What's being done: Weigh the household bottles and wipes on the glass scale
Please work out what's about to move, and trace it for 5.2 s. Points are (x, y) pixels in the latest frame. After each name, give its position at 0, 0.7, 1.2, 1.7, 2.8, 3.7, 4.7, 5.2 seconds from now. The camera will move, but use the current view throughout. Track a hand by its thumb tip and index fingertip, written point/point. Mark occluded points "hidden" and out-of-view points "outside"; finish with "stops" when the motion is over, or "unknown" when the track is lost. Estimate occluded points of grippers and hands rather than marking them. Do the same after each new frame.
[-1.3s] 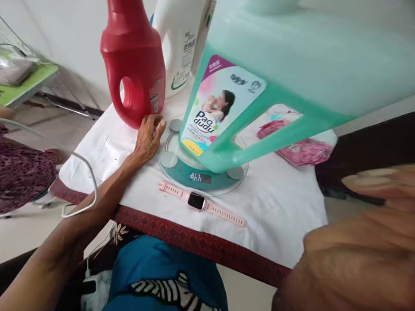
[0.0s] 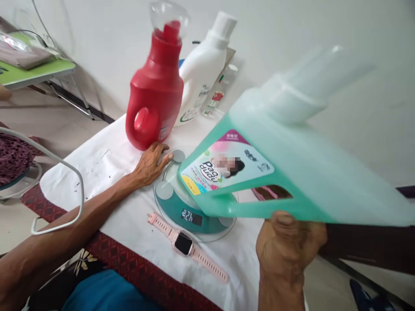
green translucent detergent bottle: (266, 160) (266, 157) (258, 95) (229, 101) (232, 102) stops
pink pack of wet wipes: (267, 194) (267, 194) (267, 194) (267, 194) (274, 199) (201, 194) stops
right hand: (259, 196)/(268, 187) (304, 170)/(297, 201) (289, 87)/(275, 109) (256, 94)/(250, 110) (258, 203)/(296, 201) (269, 200)/(253, 200) (248, 210)/(232, 220) (245, 209)/(231, 222)

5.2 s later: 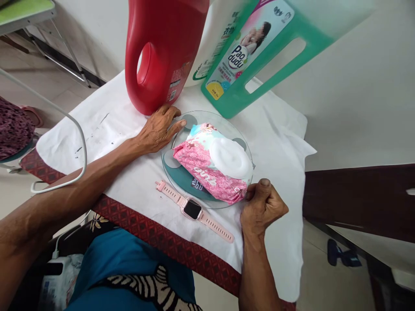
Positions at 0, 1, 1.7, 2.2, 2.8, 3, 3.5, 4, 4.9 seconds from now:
pink pack of wet wipes: (213, 163) (213, 161) (231, 94) (203, 86) (204, 86) stops
red detergent bottle: (163, 50) (163, 50) (163, 50) (163, 50) (163, 50) (163, 50) (163, 50) (154, 18) (301, 116)
left hand: (185, 121)/(181, 118) (182, 121)/(180, 119) (181, 121)/(179, 120) (184, 122)/(181, 120) (183, 123)/(180, 120) (185, 120)/(183, 114) (141, 31)/(124, 51) (153, 12)/(127, 66) (324, 139)/(230, 141)
right hand: (268, 179)/(246, 192) (205, 164)/(229, 146) (220, 98)/(259, 79) (199, 97)/(217, 73) (199, 107)/(228, 62) (223, 125)/(254, 96) (271, 176)/(274, 175) (263, 174)/(261, 168) (258, 173)/(258, 164)

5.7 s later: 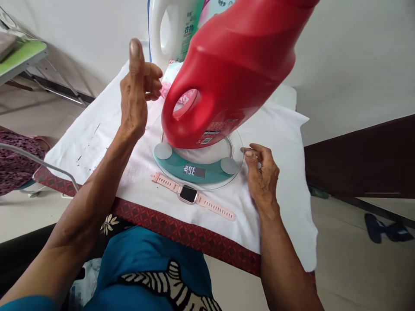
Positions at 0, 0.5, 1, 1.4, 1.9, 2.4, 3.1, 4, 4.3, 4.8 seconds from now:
green translucent detergent bottle: (211, 10) (211, 10) (211, 10) (211, 10) (211, 10) (211, 10) (211, 10) (211, 10) (211, 10) (230, 10)
red detergent bottle: (230, 69) (230, 69) (230, 69) (230, 69) (230, 69) (218, 78) outside (324, 44) (347, 8) (347, 8)
left hand: (138, 40)/(158, 89) (158, 87)/(159, 108) (163, 97)/(163, 110) (162, 99)/(161, 112) (160, 105)/(159, 114) (165, 114)/(167, 113) (179, 113)/(177, 106) (184, 111)/(180, 103) (181, 114)/(178, 105) (178, 116)/(177, 104)
right hand: (247, 151)/(246, 146) (246, 151)/(246, 147) (246, 153)/(246, 147) (267, 149)/(264, 144) (167, 112)/(178, 95) (166, 91)/(173, 113) unknown

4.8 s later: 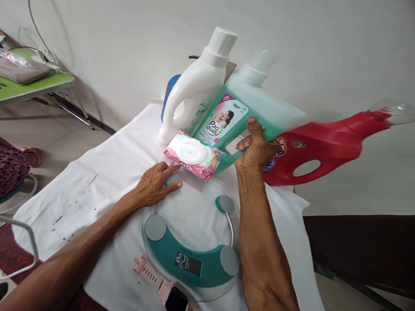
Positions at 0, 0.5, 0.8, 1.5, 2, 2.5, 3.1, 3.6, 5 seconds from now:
green translucent detergent bottle: (243, 117) (385, 148) outside (283, 217) (273, 211) (277, 200) (277, 182) (277, 182) (296, 207)
pink pack of wet wipes: (193, 155) (193, 155) (193, 157) (193, 152) (164, 154) (126, 157) (125, 152) stops
left hand: (181, 182)/(181, 165) (182, 186)/(182, 166) (180, 171)/(176, 147) (186, 168)/(190, 143) (171, 169)/(158, 149) (158, 169)/(148, 147) (176, 185)/(176, 177) (178, 184)/(176, 179) (178, 183)/(175, 174)
right hand: (256, 113)/(254, 137) outside unknown

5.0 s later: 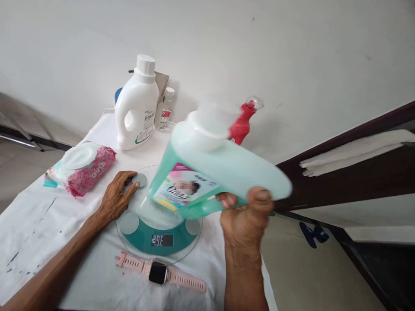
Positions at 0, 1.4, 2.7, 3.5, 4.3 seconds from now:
green translucent detergent bottle: (204, 173) (233, 150) stops
pink pack of wet wipes: (81, 168) (81, 168) (97, 155) (162, 211) (162, 211)
left hand: (139, 181)/(137, 175) (137, 188)/(137, 178) (138, 188)/(138, 178) (130, 180)/(135, 180) (133, 182)/(136, 179)
right hand: (247, 177)/(246, 190) (245, 147)/(260, 140) (84, 182)/(107, 146) (160, 219)/(175, 177) (208, 207)/(200, 201)

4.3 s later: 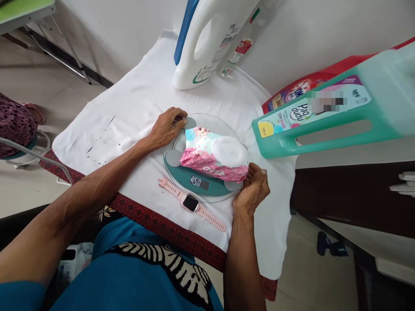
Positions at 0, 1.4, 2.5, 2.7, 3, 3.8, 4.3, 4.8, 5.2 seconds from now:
pink pack of wet wipes: (215, 157) (215, 157) (258, 78) (263, 73) (262, 74) (245, 63) stops
white bottle with green label: (213, 39) (213, 39) (213, 39) (213, 39) (213, 39) (233, 28) outside (300, 97) (290, 109)
right hand: (267, 169)/(249, 165) (215, 179)/(256, 137) (261, 74)/(286, 77) (259, 78)/(285, 74) (252, 77)/(278, 67) outside/(234, 42) unknown

